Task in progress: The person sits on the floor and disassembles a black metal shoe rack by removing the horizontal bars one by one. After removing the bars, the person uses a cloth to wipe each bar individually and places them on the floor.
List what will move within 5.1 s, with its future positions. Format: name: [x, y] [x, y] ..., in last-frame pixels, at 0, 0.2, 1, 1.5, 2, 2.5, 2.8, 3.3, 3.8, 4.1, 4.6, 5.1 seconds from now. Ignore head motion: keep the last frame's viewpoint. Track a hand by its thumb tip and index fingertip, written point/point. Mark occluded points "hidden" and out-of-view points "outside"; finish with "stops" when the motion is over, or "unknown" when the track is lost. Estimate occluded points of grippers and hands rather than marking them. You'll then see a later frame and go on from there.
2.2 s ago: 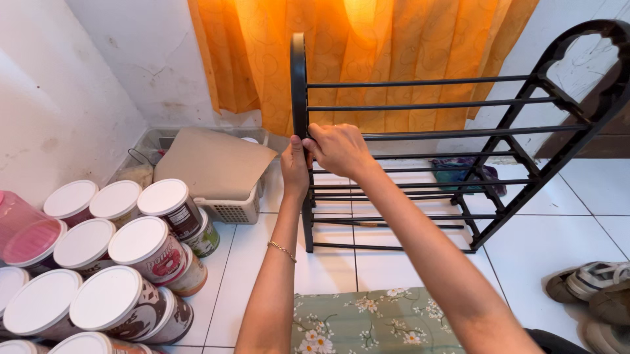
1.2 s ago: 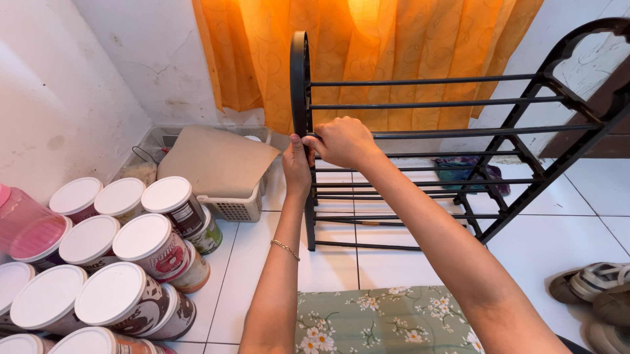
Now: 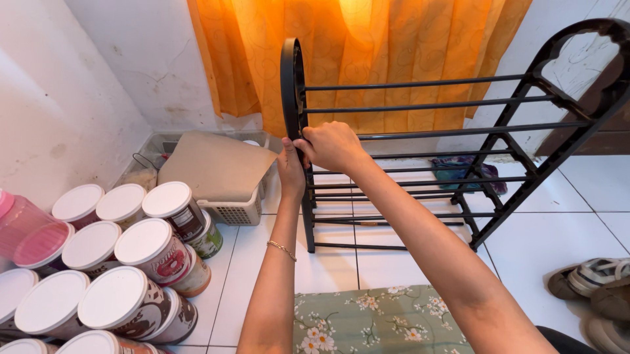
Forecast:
black shoe rack frame: [433, 162] [433, 158] [427, 152] [402, 150] [434, 140] [421, 149] [416, 143] [416, 143] [416, 143] [416, 143] [437, 144] [434, 147]
black metal bar: [448, 131] [446, 129] [486, 117] [456, 126] [463, 125] [451, 150] [406, 225] [310, 263] [301, 277] stops
left hand: [283, 142]/[308, 156] [285, 141]/[310, 157] [368, 134]/[363, 122] [542, 137]/[543, 128] [587, 120]/[561, 126] [563, 147]/[533, 148] [496, 241]/[478, 239] [381, 278]/[386, 274] [336, 234]/[338, 230] [278, 136]/[275, 127] [289, 86]/[296, 98] [286, 89]/[296, 115]
right hand: [296, 143]/[315, 147] [296, 147]/[317, 151] [404, 143]/[406, 130] [597, 121]/[578, 131] [594, 122]/[549, 138] [577, 138]/[554, 145] [506, 205]/[502, 206] [396, 248]/[393, 249] [372, 213]/[369, 217] [344, 122]/[341, 118] [305, 106]/[311, 105] [302, 104]/[313, 106]

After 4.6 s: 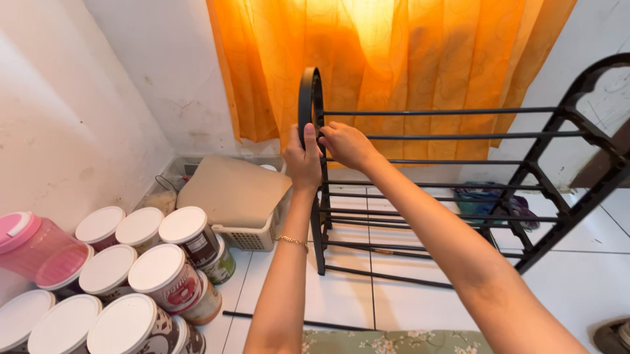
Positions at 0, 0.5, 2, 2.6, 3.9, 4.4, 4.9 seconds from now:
black shoe rack frame: [453, 187] [450, 188] [445, 190] [423, 191] stops
black metal bar: [453, 137] [451, 136] [450, 136] [409, 137] [403, 179] [405, 322] [310, 317]
left hand: [308, 126]/[314, 135] [305, 128]/[313, 151] [349, 133]/[327, 119] [586, 150]/[580, 138] [581, 251]/[575, 250] outside [389, 312]/[395, 308]
right hand: [322, 141]/[328, 140] [320, 139]/[330, 141] [364, 146]/[366, 128] [609, 158]/outside outside [524, 286]/[471, 297] [410, 282]/[407, 281]

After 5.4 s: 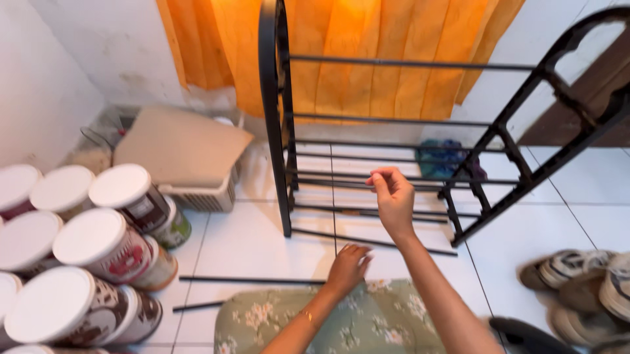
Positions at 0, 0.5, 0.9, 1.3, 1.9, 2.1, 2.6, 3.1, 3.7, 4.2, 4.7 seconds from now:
black shoe rack frame: [408, 138] [424, 138] [417, 137] [411, 137] [409, 130] [409, 132] [415, 151] [388, 144] [388, 141] [380, 141] [389, 146]
black metal bar: [411, 63] [425, 52] [423, 60] [424, 63] [425, 59] [423, 62] [428, 72] [406, 70] [390, 78] [381, 73] [481, 230]
left hand: [370, 259]/[371, 251] [269, 31]/[272, 38] [264, 46]/[277, 71] [259, 44]/[268, 75] [252, 41]/[262, 74] [247, 45]/[260, 76] [272, 54]/[262, 61] [523, 90]/[526, 67] [543, 75]/[529, 74] [549, 75]/[505, 81] outside
right hand: [375, 175]/[371, 175] [294, 59]/[295, 40] [288, 61]/[297, 59] [286, 60]/[296, 58] [282, 54]/[290, 60] [279, 58]/[296, 66] [316, 102]/[316, 66] [610, 132]/outside [594, 105]/[593, 106] [594, 103]/[588, 112] [483, 212]/[514, 205]

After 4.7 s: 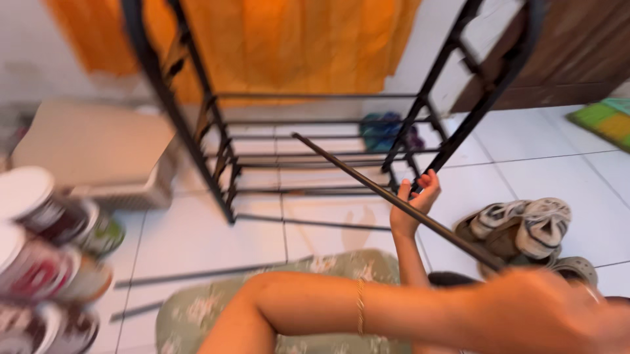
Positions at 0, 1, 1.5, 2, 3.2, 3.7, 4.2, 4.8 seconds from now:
black shoe rack frame: [320, 113] [320, 113] [320, 113] [320, 113] [333, 122] [334, 120] [325, 119] [302, 136]
black metal bar: [399, 202] [212, 275] [215, 262] [238, 267] hidden hidden hidden hidden
black metal bar: [320, 223] [320, 223] [313, 227] [312, 237] hidden hidden hidden hidden
black metal bar: [325, 153] [325, 153] [325, 153] [325, 153] [326, 152] [330, 154] [324, 156] [313, 160]
left hand: [597, 325]/[592, 309] [308, 259]/[304, 253] [238, 267]/[243, 255] [274, 263]/[276, 262] [189, 149]/[180, 140] [176, 127]/[199, 142] [175, 126]/[189, 136] [399, 176]/[397, 155]
right hand: [407, 183]/[432, 173] [298, 214]/[297, 215] [296, 223]/[294, 220] [299, 244]/[296, 239] [203, 162]/[204, 155] [198, 161]/[212, 156] [191, 173]/[210, 165] [454, 151]/[452, 155]

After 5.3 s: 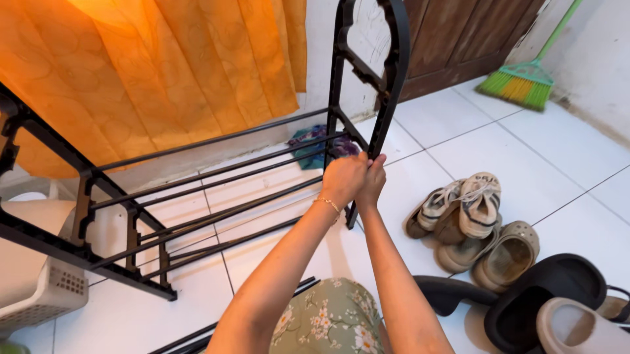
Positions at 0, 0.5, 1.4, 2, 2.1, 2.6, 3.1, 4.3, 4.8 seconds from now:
black shoe rack frame: [217, 177] [221, 175] [243, 157] [241, 155] [243, 157] [248, 159] [257, 166] [222, 174] [216, 170]
black metal bar: [241, 208] [221, 225] [206, 338] outside stops
black metal bar: [226, 169] [226, 169] [226, 169] [245, 155] [248, 155] [250, 157] [260, 164] [216, 172] [216, 170]
left hand: [370, 162]/[359, 166] [352, 168]/[330, 179] [274, 302]/[273, 298] [74, 229]/[29, 234] [74, 218]/[44, 225] [85, 228]/[86, 227] [83, 229]/[83, 230] [348, 160]/[345, 149] [355, 148]/[338, 145]
right hand: [383, 155]/[360, 169] [388, 155]/[365, 170] [260, 277]/[263, 265] [95, 214]/[92, 192] [100, 211]/[112, 203] [102, 206]/[118, 201] [106, 208]/[128, 205] [364, 162]/[372, 169] [360, 154]/[365, 162]

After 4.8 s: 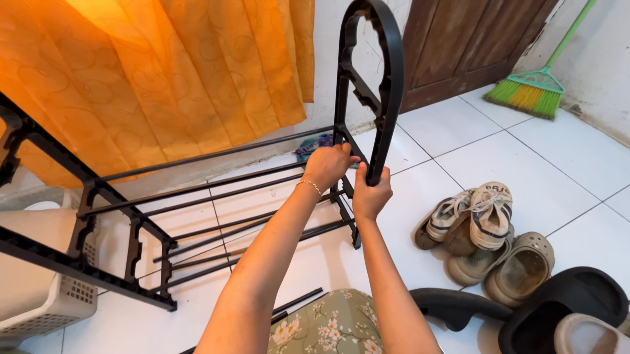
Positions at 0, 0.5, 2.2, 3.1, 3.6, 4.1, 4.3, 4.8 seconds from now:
black shoe rack frame: [222, 182] [214, 190] [241, 188] [241, 188] [237, 179] [237, 177] [237, 179] [243, 180]
black metal bar: [222, 182] [216, 189] [215, 342] outside stops
left hand: [358, 159]/[341, 155] [355, 150]/[344, 162] [350, 285]/[335, 268] [154, 288]/[133, 291] [27, 242]/[64, 246] [32, 244]/[64, 259] [31, 244]/[64, 259] [23, 246]/[64, 257]
right hand: [362, 165]/[368, 173] [361, 166]/[366, 177] [337, 254]/[342, 247] [219, 241]/[220, 238] [93, 197]/[109, 188] [95, 190]/[112, 184] [96, 190]/[115, 184] [103, 196]/[138, 190]

